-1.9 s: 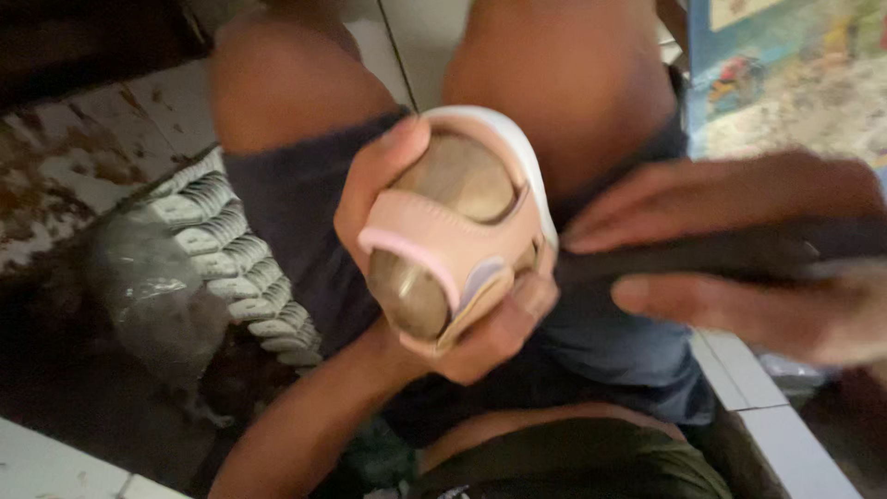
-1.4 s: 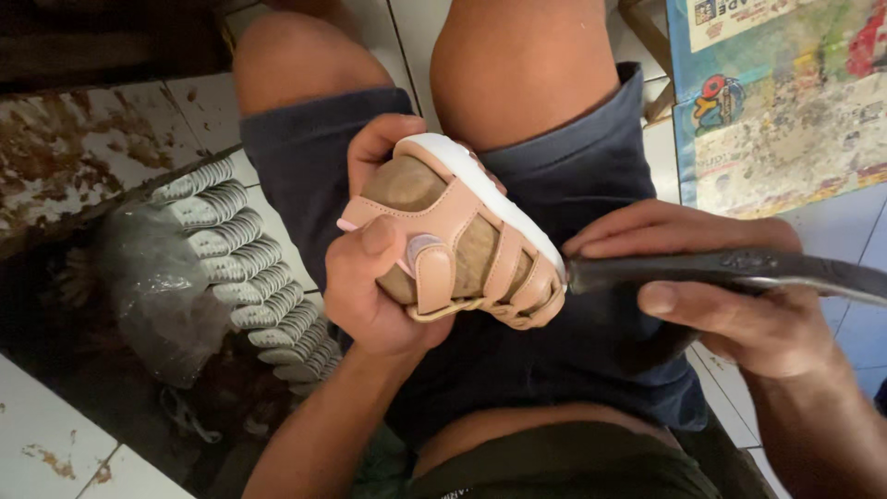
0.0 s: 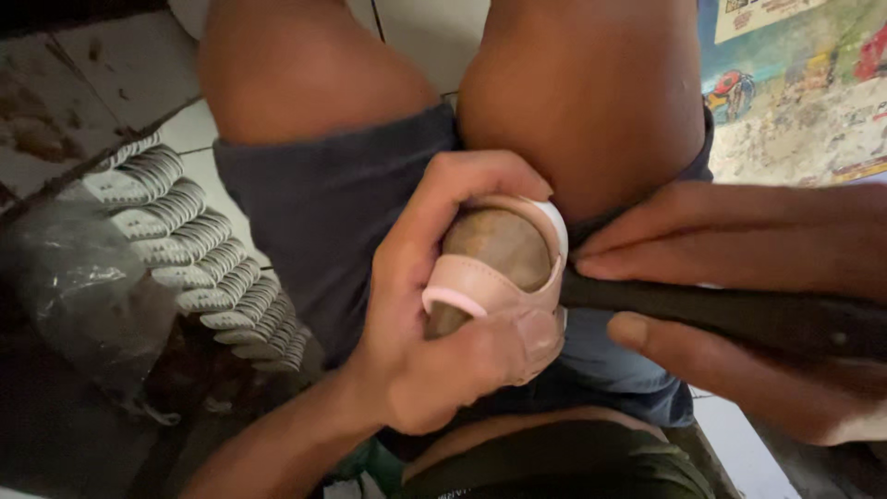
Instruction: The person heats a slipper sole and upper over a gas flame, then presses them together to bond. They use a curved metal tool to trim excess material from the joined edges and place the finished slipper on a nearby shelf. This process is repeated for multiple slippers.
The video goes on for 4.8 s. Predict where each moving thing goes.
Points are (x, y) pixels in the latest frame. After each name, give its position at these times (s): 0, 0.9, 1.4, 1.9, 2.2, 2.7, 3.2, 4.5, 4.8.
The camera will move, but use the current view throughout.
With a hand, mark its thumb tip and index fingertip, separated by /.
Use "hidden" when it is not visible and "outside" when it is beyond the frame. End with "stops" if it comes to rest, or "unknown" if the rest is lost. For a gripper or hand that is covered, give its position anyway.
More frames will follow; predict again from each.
pink sandal with white sole on a last: (496, 270) (498, 284) (637, 355) (701, 335) (705, 366) (640, 426) (588, 361) (577, 324) outside
curved black metal pincer tool: (735, 312) (741, 283) (792, 83) (782, 60) stops
left hand: (527, 327)/(521, 190) (547, 347)/(543, 222) (719, 497)/(620, 193) (760, 448)/(723, 201) (766, 486)/(762, 248) outside/(741, 413) (549, 308)/(582, 211) (565, 392)/(551, 213) outside/(594, 398)
right hand: (651, 325)/(607, 262) (644, 311)/(595, 260) (768, 41)/outside (692, 323)/(820, 185) (642, 390)/(778, 351) (616, 470)/(649, 288) (563, 397)/outside (633, 386)/(611, 273) (655, 407)/(582, 270)

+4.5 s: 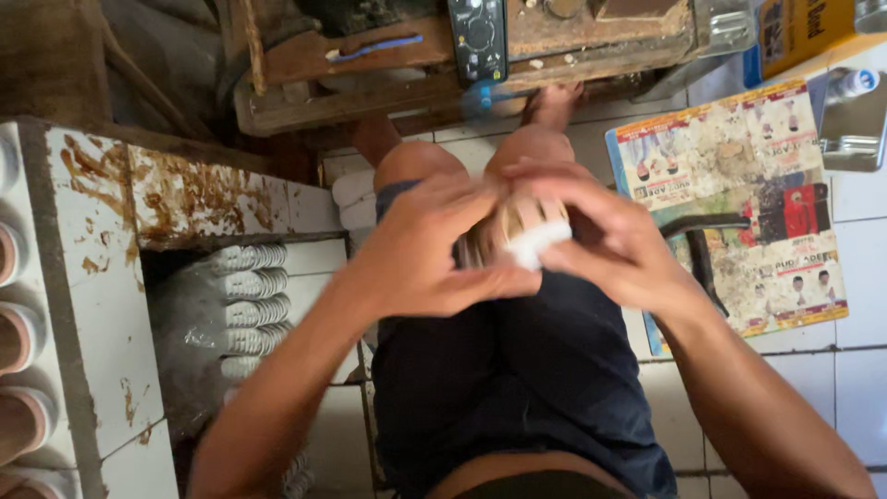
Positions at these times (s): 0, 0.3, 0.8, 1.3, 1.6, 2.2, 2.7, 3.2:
pink sandal with white sole on a last: (513, 233) (496, 307) (460, 258) (500, 281) (529, 301) (522, 287) (589, 225) (783, 245)
left hand: (514, 283)/(505, 202) (440, 324)/(519, 259) (454, 301)/(420, 188) (508, 306)/(444, 229) (554, 340)/(499, 256) (546, 313)/(501, 238) (480, 264)/(474, 218) (482, 261)/(488, 237)
right hand: (535, 254)/(514, 193) (547, 268)/(514, 213) (540, 286)/(495, 228) (521, 367)/(517, 246) (536, 384)/(534, 277) (533, 376)/(521, 264) (658, 268)/(626, 222) (801, 261)/(795, 262)

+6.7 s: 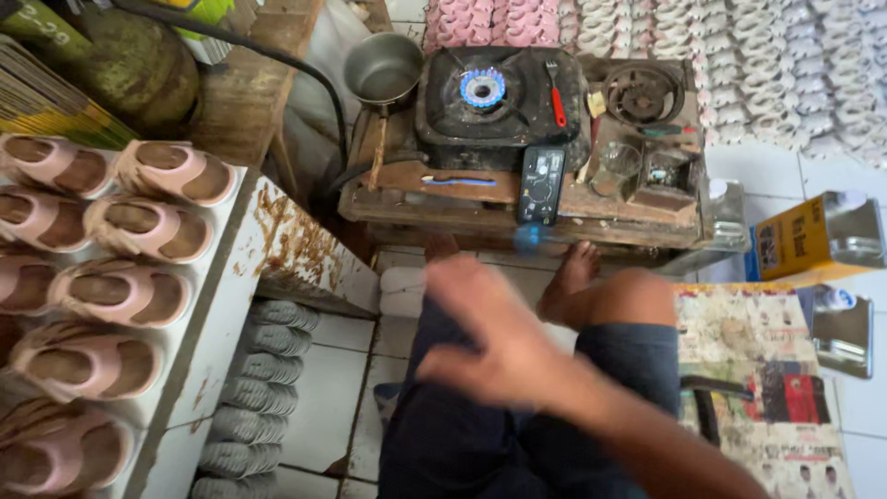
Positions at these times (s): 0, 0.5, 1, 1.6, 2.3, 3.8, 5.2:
pink strapped sandal upper on a last: hidden (554, 270) (564, 220) (600, 207) (569, 215) (581, 202) (566, 200)
white rubber sole: hidden hidden (404, 288) (407, 288) (378, 313) (441, 69) (463, 74)
right hand: (427, 370)/(427, 276) (569, 248)/(558, 255) (594, 183)/(556, 199) (642, 176)/(583, 187) (607, 183)/(550, 183) (622, 175)/(573, 171) (598, 171)/(553, 172)

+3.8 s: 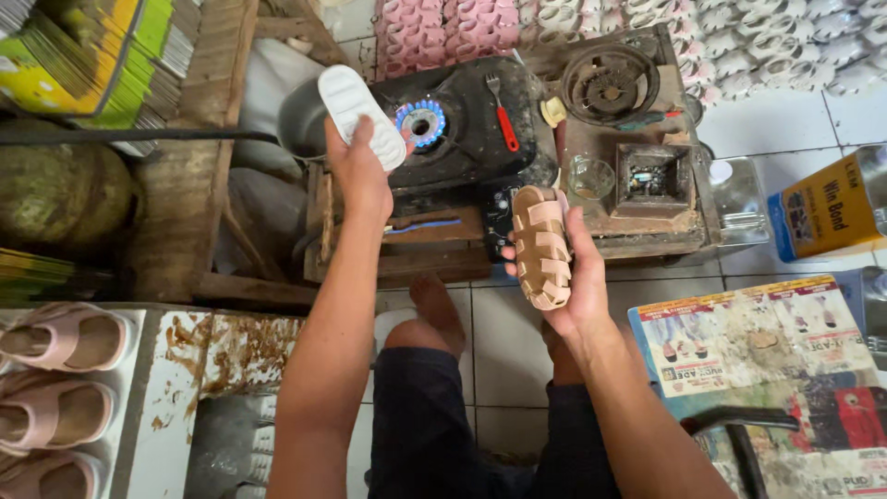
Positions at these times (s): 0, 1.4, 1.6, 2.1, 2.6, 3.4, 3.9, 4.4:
pink strapped sandal upper on a last: (542, 247) (523, 247) (516, 245) (382, 95) (448, 111) (421, 97) (430, 105) (541, 291)
white rubber sole: (362, 116) (390, 113) (369, 133) (456, 280) (454, 264) (455, 260) (453, 250) (443, 303)
left hand: (363, 118)/(354, 104) (398, 130)/(347, 89) (364, 135)/(338, 115) (443, 261)/(454, 248) (437, 244)/(459, 236) (433, 240)/(455, 226) (420, 234)/(443, 214) (389, 283)/(428, 254)
right hand: (583, 209)/(527, 209) (553, 210)/(505, 214) (531, 207)/(502, 208) (374, 97)/(387, 73) (426, 118)/(438, 99) (406, 86)/(422, 68) (400, 86)/(424, 69) (577, 255)/(518, 246)

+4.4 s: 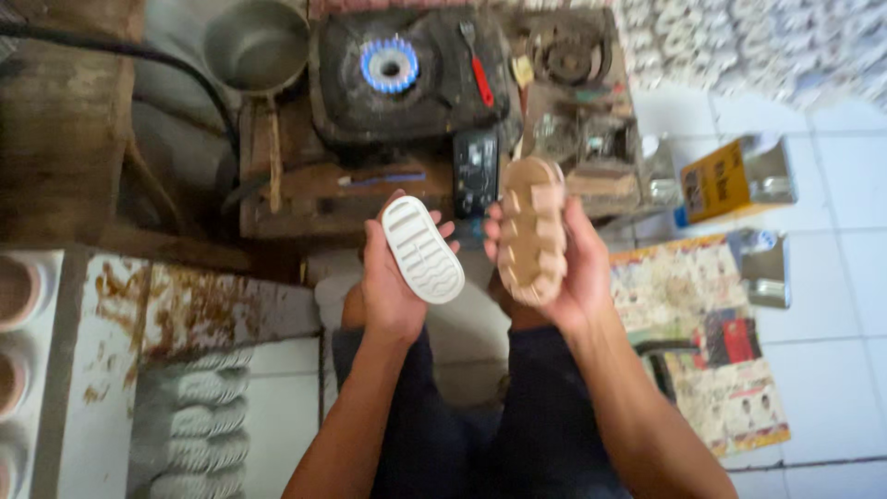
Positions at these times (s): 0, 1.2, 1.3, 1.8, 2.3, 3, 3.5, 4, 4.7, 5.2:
pink strapped sandal upper on a last: (532, 231) (484, 379) (481, 377) (493, 457) (497, 478) (490, 497) (490, 493) (501, 481) outside outside
white rubber sole: (423, 249) (444, 360) (441, 359) (459, 404) (461, 423) (454, 442) (451, 443) (459, 442) (517, 461) outside
left hand: (371, 226)/(410, 198) (424, 360)/(447, 315) (423, 362)/(447, 318) (421, 439)/(457, 380) (427, 461)/(459, 399) (416, 482)/(451, 420) (417, 486)/(451, 426) (436, 487)/(458, 425) outside/(504, 453) outside
right hand: (573, 195)/(508, 190) (470, 412)/(506, 341) (470, 415)/(507, 345) (463, 481)/(528, 428) (463, 492)/(533, 446) outside/(521, 459) outside/(515, 451) outside/(514, 435) outside outside

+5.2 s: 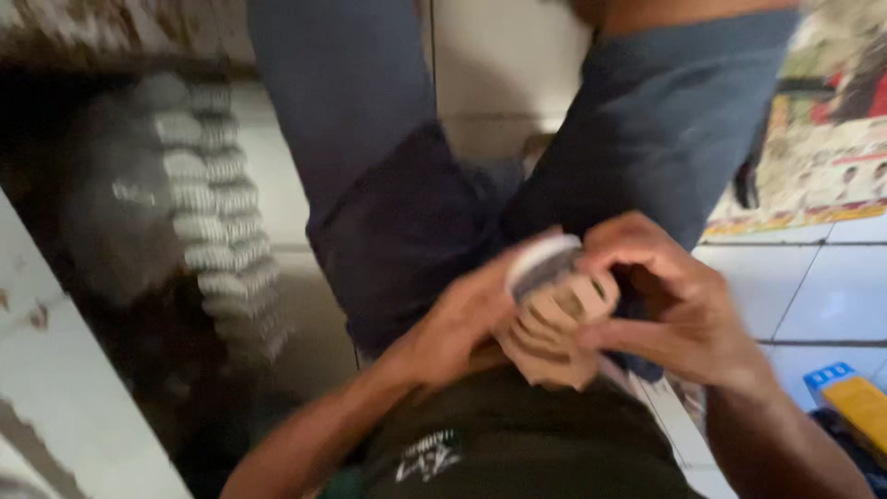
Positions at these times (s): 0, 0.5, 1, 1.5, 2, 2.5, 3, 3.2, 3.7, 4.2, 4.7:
pink strapped sandal upper on a last: (557, 326) (518, 313) (511, 317) (513, 317) (472, 262) outside outside outside (529, 85) (516, 182) (525, 171)
white rubber sole: (543, 263) (505, 249) (498, 258) (495, 272) (517, 217) outside outside outside (597, 75) (572, 128) (589, 121)
left hand: (516, 303)/(556, 237) (468, 267)/(502, 256) (476, 288)/(502, 275) (494, 323)/(505, 272) (461, 252)/(470, 165) outside outside outside (501, 127)/outside (486, 171)/(519, 37) (527, 186)/(519, 50)
right hand: (599, 338)/(601, 255) (524, 324)/(540, 250) (517, 328)/(533, 260) (517, 328)/(546, 253) (527, 328)/(491, 222) (557, 64)/outside outside outside (527, 219)/(530, 111) (594, 164)/(602, 57) (626, 140)/(622, 55)

